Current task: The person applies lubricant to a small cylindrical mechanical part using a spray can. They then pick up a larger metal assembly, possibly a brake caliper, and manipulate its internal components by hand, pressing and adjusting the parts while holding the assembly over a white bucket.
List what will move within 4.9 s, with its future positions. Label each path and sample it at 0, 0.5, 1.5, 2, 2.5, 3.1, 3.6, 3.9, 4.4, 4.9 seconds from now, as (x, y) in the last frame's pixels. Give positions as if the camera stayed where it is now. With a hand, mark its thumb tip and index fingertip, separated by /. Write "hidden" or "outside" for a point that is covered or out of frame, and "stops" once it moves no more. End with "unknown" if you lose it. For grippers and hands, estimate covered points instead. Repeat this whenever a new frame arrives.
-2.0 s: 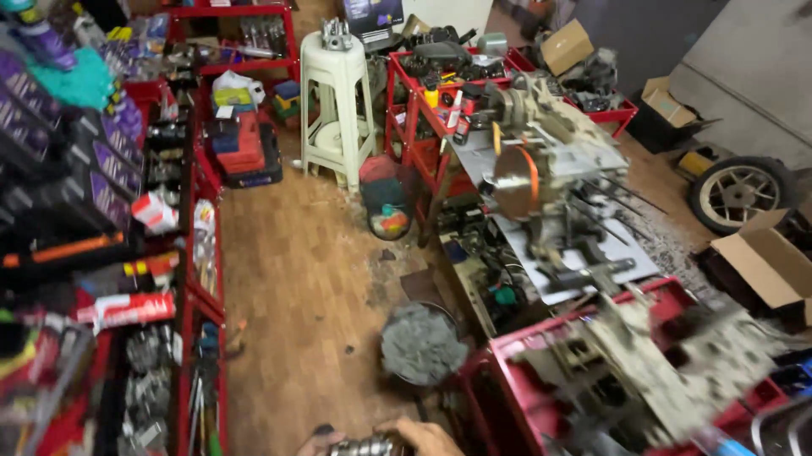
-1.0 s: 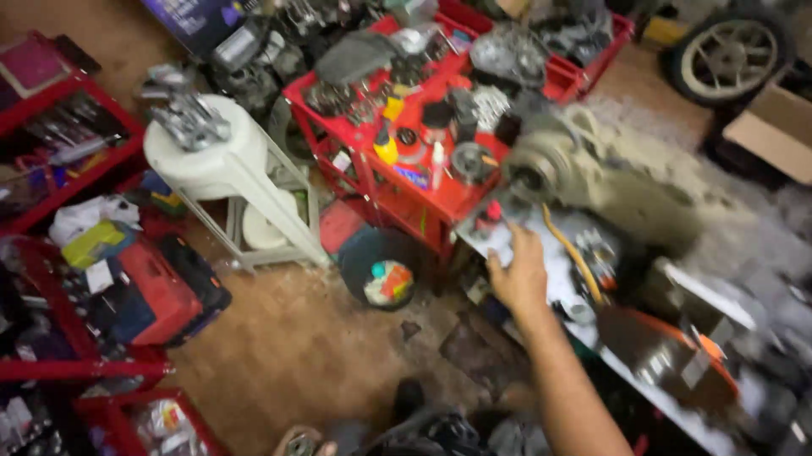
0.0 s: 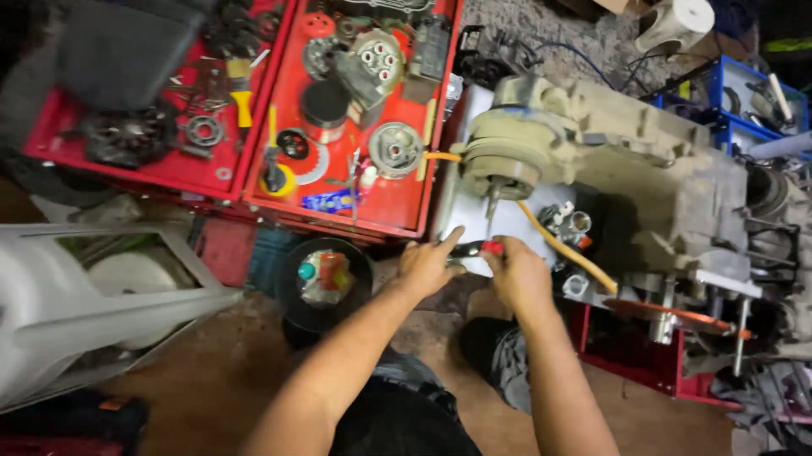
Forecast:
small steel camshaft with bearings: hidden hidden hidden (417, 270) (392, 294) (326, 278) (324, 320) (323, 320) (329, 321) (341, 321)
black lubricant bottle with red label: (469, 250) (464, 246) (466, 247) (464, 252) (482, 266) (494, 308) (434, 368) (402, 388) (414, 395) (425, 396)
small red bottle cap: (492, 248) (501, 255) (518, 268) hidden hidden (485, 257) stops
left hand: (463, 270)/(464, 233) (460, 259)/(464, 235) (459, 260)/(464, 230) (421, 283)/(420, 238) (411, 302)/(399, 277) (345, 299)/(342, 286) (320, 331)/(325, 299) (314, 324)/(319, 299) (321, 320)/(323, 296) (331, 319)/(336, 293)
right hand: (485, 256)/(496, 242) (488, 256)/(486, 238) (518, 280)/(521, 265) (487, 277)/(503, 250) (468, 280)/(485, 261) (494, 334)/(522, 295) (429, 394)/(475, 345) (403, 403)/(452, 371) (413, 408)/(460, 382) (424, 409)/(469, 380)

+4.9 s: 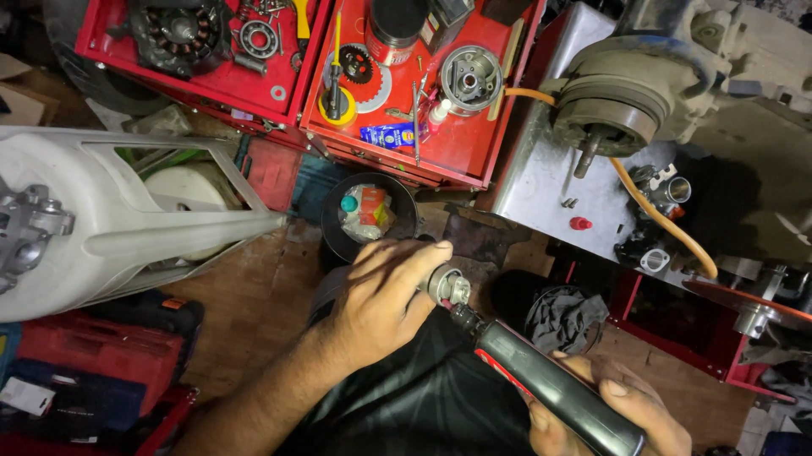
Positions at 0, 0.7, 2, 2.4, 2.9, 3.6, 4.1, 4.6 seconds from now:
small steel camshaft with bearings: (444, 284) (450, 282) (459, 292) (458, 290) (450, 284) (443, 260) (415, 224) (420, 206)
black lubricant bottle with red label: (554, 389) (564, 391) (568, 399) (567, 398) (561, 393) (600, 337) (595, 311) (568, 315)
left hand: (430, 278)/(444, 253) (437, 276)/(448, 257) (448, 277)/(453, 276) (451, 276)/(443, 280) (453, 281)/(451, 259) (455, 288)/(425, 241) (435, 246)/(428, 203) (397, 201)/(418, 196)
right hand: (539, 396)/(609, 380) (550, 397)/(621, 389) (549, 406)/(620, 395) (549, 405)/(617, 397) (544, 404)/(615, 396) (604, 371)/(633, 336) (603, 338)/(618, 307) (545, 336)/(604, 311)

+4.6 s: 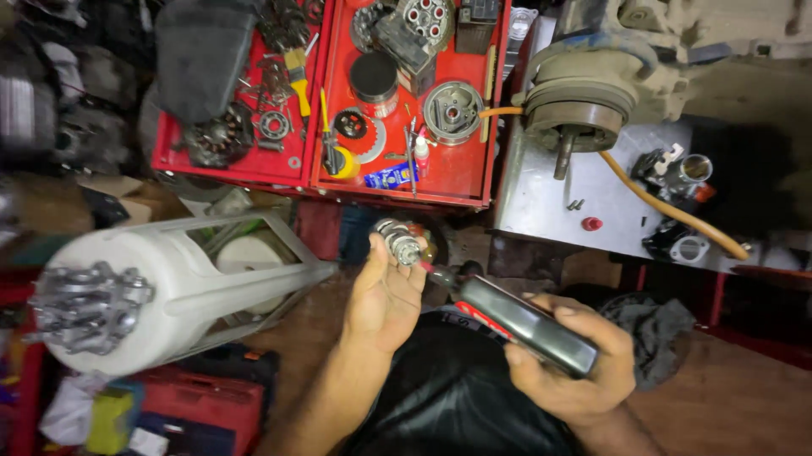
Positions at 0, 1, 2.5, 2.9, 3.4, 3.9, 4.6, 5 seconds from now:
small steel camshaft with bearings: (398, 241) (418, 245) (429, 248) (429, 246) (396, 250) (341, 292) (296, 347) (241, 398)
black lubricant bottle with red label: (523, 324) (508, 316) (518, 326) (534, 325) (553, 262) (547, 221) (538, 228) (538, 228)
left hand: (375, 240)/(397, 232) (400, 245)/(412, 242) (419, 246)/(429, 243) (418, 244)/(422, 241) (408, 256)/(371, 228) (369, 291)/(314, 280) (289, 344)/(285, 329) (200, 405)/(194, 394)
right hand: (511, 349)/(565, 316) (512, 338)/(570, 318) (515, 344)/(572, 329) (529, 340)/(581, 320) (553, 283)/(553, 259) (532, 232)/(561, 214) (433, 327)/(445, 286) (266, 397)/(270, 363)

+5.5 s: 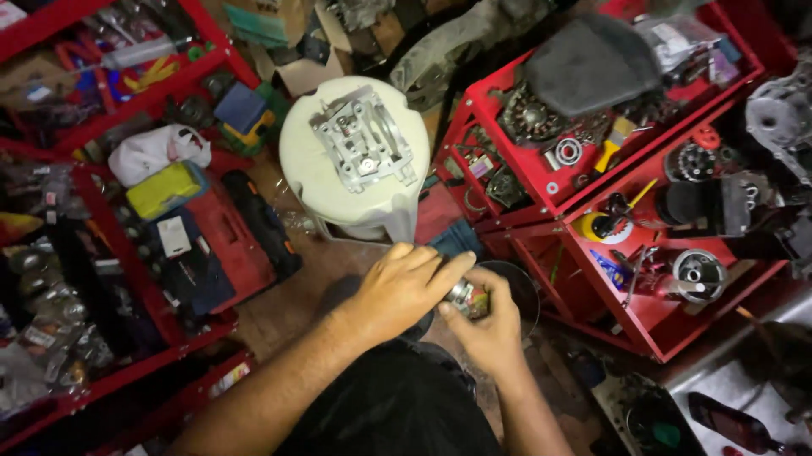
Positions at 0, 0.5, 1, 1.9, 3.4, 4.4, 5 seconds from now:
small steel camshaft with bearings: (459, 291) (427, 223) (451, 189) (417, 198) (397, 173) (391, 174) (390, 169)
aluminium cylinder head: (362, 139) (362, 139) (364, 146) (373, 155) (373, 152) (373, 157) (375, 162)
left hand: (445, 279)/(468, 258) (393, 215)/(403, 160) (368, 160)/(322, 157) (376, 162)/(339, 119) (378, 167)/(341, 117) (376, 175)/(335, 118) (377, 180)/(341, 129)
right hand: (446, 304)/(465, 276) (441, 232)/(440, 224) (465, 194)/(463, 193) (430, 203)/(429, 195) (402, 183)/(410, 174) (401, 177)/(406, 173) (398, 178)/(404, 171)

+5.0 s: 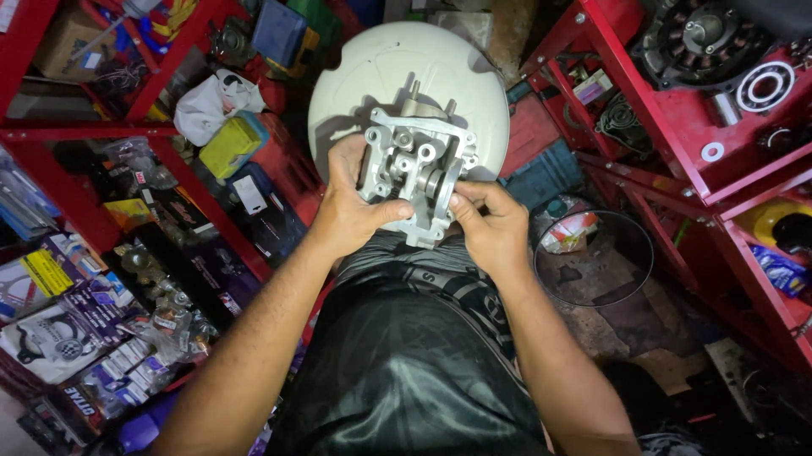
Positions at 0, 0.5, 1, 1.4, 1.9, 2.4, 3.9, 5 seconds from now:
small steel camshaft with bearings: (435, 184) (432, 177) (422, 178) (426, 180) (434, 186) (444, 181) (456, 185) (444, 185)
aluminium cylinder head: (416, 171) (413, 167) (414, 166) (414, 168) (419, 172) (419, 162) (418, 150) (419, 153)
left hand: (415, 212)/(363, 134) (416, 206)/(395, 172) (411, 209)/(396, 174) (410, 211)/(393, 176) (420, 215)/(390, 177) (422, 213)/(393, 176) (426, 204)/(404, 167) (422, 204)/(398, 168)
right hand: (447, 197)/(455, 184) (453, 191)/(458, 181) (449, 185)/(449, 193) (449, 193)/(456, 188) (463, 181)/(464, 189) (475, 179)/(476, 187) (472, 190)/(480, 183) (467, 187)/(467, 193)

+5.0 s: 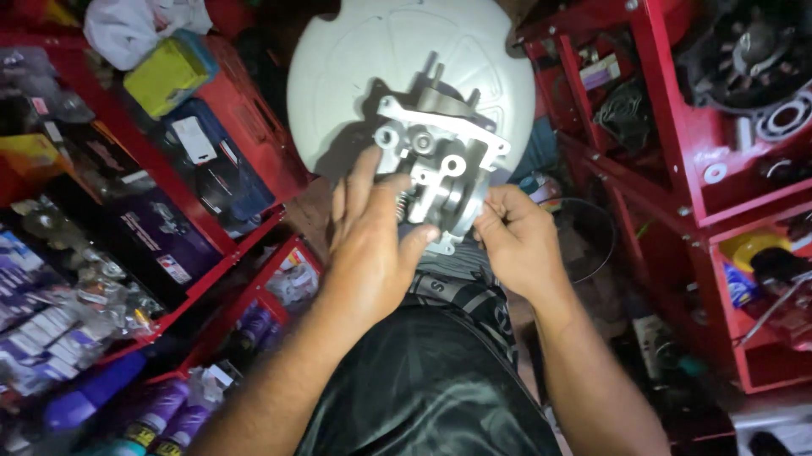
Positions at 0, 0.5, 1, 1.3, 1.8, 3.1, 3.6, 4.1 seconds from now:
small steel camshaft with bearings: (450, 199) (444, 190) (442, 192) (447, 195) (446, 195) (443, 189) (444, 192) (436, 186)
left hand: (433, 233)/(408, 185) (432, 230)/(405, 177) (423, 229)/(402, 180) (437, 231)/(407, 183) (438, 233)/(411, 183) (431, 237)/(370, 179) (439, 236)/(396, 195) (442, 232)/(402, 174)
right hand: (478, 206)/(475, 210) (470, 210)/(470, 207) (470, 214)/(470, 206) (476, 204)/(475, 215) (468, 205)/(474, 211) (463, 204)/(465, 216) (468, 205)/(467, 208) (463, 206)/(457, 203)

